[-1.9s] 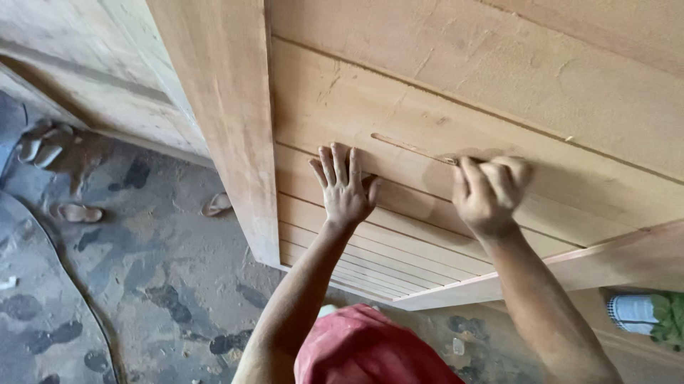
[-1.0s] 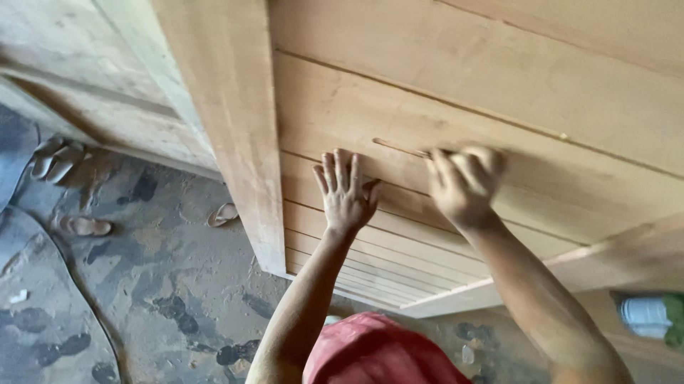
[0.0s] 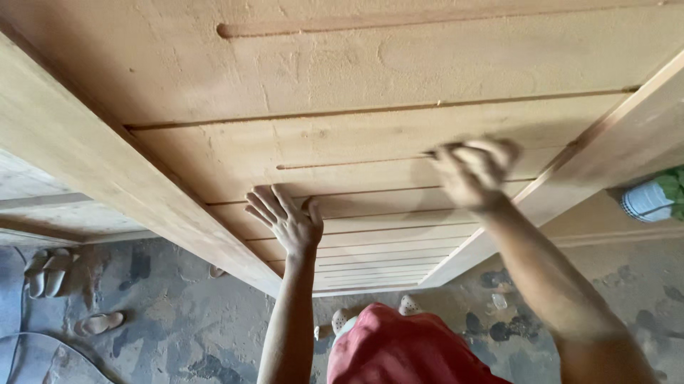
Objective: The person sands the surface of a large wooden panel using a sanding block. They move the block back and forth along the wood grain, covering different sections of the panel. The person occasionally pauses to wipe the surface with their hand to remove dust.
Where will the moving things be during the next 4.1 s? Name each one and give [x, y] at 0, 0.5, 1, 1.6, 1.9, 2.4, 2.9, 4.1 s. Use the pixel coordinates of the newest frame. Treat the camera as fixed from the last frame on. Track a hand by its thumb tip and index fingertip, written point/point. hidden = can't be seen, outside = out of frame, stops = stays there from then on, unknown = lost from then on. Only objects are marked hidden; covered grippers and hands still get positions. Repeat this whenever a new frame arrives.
small dark brown folded sandpaper block: [444, 149] [510, 144] [486, 155] [305, 173] [307, 175] [321, 170] [503, 153] [448, 149]
left hand: [313, 198]/[273, 185] [309, 199]/[265, 188] [314, 194]/[268, 186] [325, 200]/[279, 183] [327, 202]/[284, 181] [327, 202]/[285, 182] [322, 201]/[272, 187] [348, 199]/[299, 181]
right hand: [423, 154]/[434, 148] [494, 148]/[507, 141] [486, 159]/[489, 156] [308, 173]/[309, 174] [306, 173]/[308, 176] [330, 171]/[326, 170] [505, 150]/[506, 152] [445, 150]/[454, 146]

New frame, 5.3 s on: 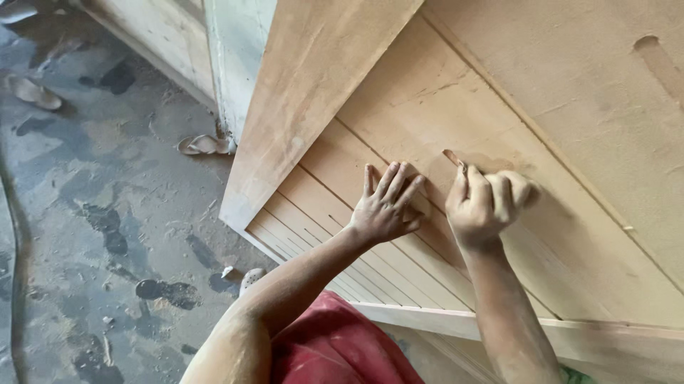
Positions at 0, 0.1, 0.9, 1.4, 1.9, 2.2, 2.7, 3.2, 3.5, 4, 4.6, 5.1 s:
small dark brown folded sandpaper block: [464, 169] [446, 156] [444, 156] [446, 153] [447, 157] [445, 157] [536, 240] [579, 285] [598, 299] [404, 299] [328, 280] [360, 240]
left hand: [422, 219]/[418, 175] [420, 221]/[416, 177] [420, 217]/[412, 171] [420, 218]/[412, 174] [420, 219]/[414, 175] [420, 219]/[413, 175] [414, 216]/[403, 172] [411, 211]/[398, 169] [408, 216]/[403, 178] [391, 287]/[382, 279] [342, 261]/[332, 262] [376, 224]/[370, 223]
right hand: [458, 157]/[464, 166] [451, 157]/[456, 164] [443, 159]/[446, 161] [441, 154]/[448, 153] [446, 156]/[448, 155] [445, 156]/[447, 155] [531, 233]/[532, 235] [574, 279]/[580, 286] [601, 302]/[603, 305] [410, 301]/[408, 300] [337, 268]/[331, 271] [369, 233]/[354, 242]

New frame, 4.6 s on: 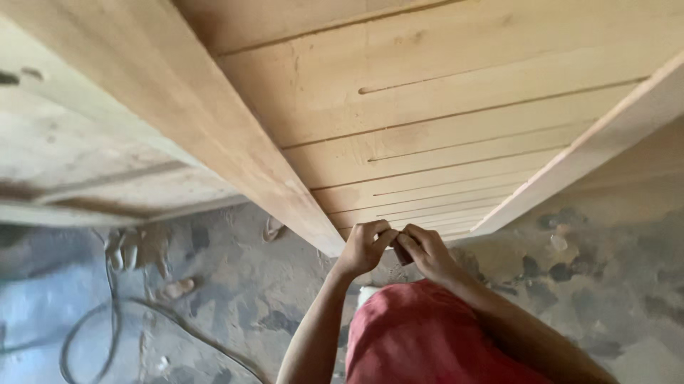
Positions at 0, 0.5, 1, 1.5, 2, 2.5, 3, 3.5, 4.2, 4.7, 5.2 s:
small dark brown folded sandpaper block: [402, 250] [397, 201] [391, 172] [394, 160] [407, 159] [388, 162] [417, 155] [454, 147] [514, 134] [569, 127] [555, 131]
left hand: [395, 230]/[391, 236] [393, 181]/[390, 184] [359, 181]/[368, 171] [344, 186]/[356, 164] [344, 186]/[353, 170] [346, 186]/[354, 172] [347, 186]/[351, 177] [353, 185]/[355, 177] [405, 159]/[410, 154] [407, 154]/[409, 153] [405, 152]/[406, 152]
right hand: [401, 235]/[401, 240] [400, 188]/[397, 204] [403, 169]/[390, 173] [407, 160]/[393, 164] [406, 161]/[399, 160] [393, 160]/[381, 166] [416, 154]/[414, 153] [449, 148]/[445, 149] [522, 134]/[507, 136] [564, 127]/[548, 130] [562, 127]/[546, 131]

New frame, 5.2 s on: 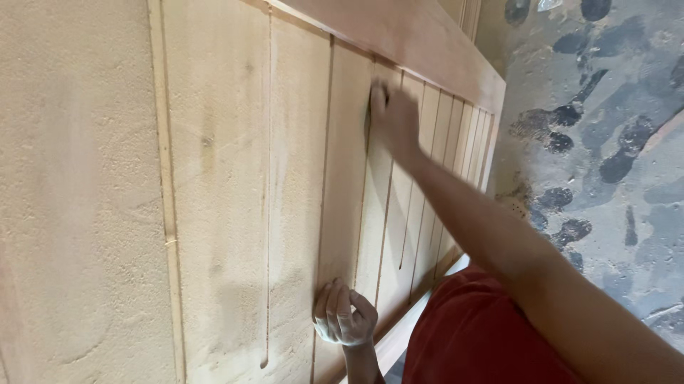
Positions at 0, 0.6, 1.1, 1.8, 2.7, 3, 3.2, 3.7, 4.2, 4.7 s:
small dark brown folded sandpaper block: [379, 91] [382, 61] [376, 103] [376, 85] [363, 201] [361, 252] [366, 234] [364, 244] [359, 267] [365, 199]
left hand: [345, 287]/[345, 285] [346, 288]/[348, 286] [343, 288]/[347, 285] [345, 287]/[349, 285] [351, 310]/[354, 304] [358, 351]/[353, 345] [359, 365]/[349, 355] [360, 382]/[348, 371] [360, 354]/[350, 345] [346, 310]/[336, 304]
right hand: [375, 86]/[377, 96] [379, 64]/[382, 81] [374, 96]/[374, 111] [371, 86]/[370, 100] [364, 199]/[365, 208] [359, 245]/[359, 238] [363, 235]/[365, 243] [361, 248]/[367, 257] [357, 262]/[359, 265] [365, 187]/[367, 178]

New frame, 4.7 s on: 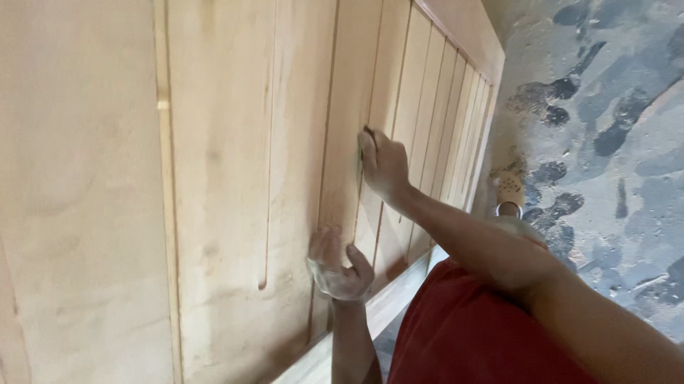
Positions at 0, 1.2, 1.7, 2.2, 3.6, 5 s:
small dark brown folded sandpaper block: [367, 135] [385, 25] [386, 27] outside [375, 112] [365, 180]
left hand: [347, 241]/[336, 232] [345, 216]/[341, 214] [344, 215]/[341, 213] [344, 217]/[339, 214] [358, 256]/[339, 243] [352, 276]/[337, 265]
right hand: [368, 119]/[368, 116] [382, 17]/[379, 28] [382, 11]/[384, 35] outside/[387, 3] [372, 117]/[369, 126] [364, 179]/[364, 167]

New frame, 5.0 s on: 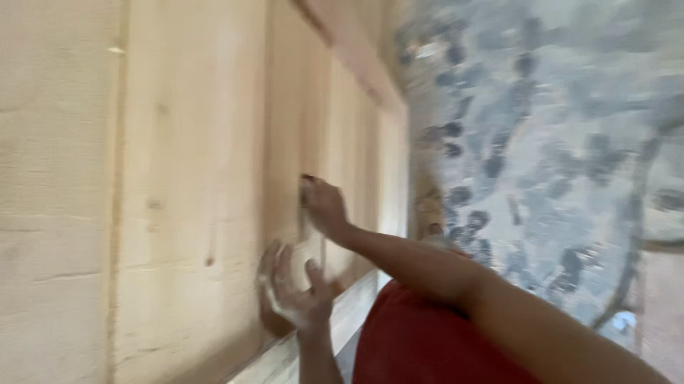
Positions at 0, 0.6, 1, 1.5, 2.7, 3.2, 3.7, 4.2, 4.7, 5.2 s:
small dark brown folded sandpaper block: [307, 182] [311, 84] [312, 121] [332, 115] [332, 171] [327, 277] [340, 257] [348, 218] [346, 205] [343, 181]
left hand: [303, 257]/[287, 246] [299, 209]/[295, 206] [292, 209]/[292, 208] [293, 211]/[293, 208] [311, 217]/[305, 207] [346, 318]/[336, 305] [337, 318]/[326, 302] [343, 238]/[333, 222] [277, 222]/[270, 214] [272, 214]/[278, 209]
right hand: [305, 180]/[304, 172] [311, 74]/[310, 84] [321, 108]/[317, 118] [335, 106]/[330, 124] [327, 166]/[331, 162] [330, 280]/[328, 280] [342, 250]/[338, 265] [350, 209]/[348, 217] [346, 195]/[345, 200] [343, 171]/[344, 168]

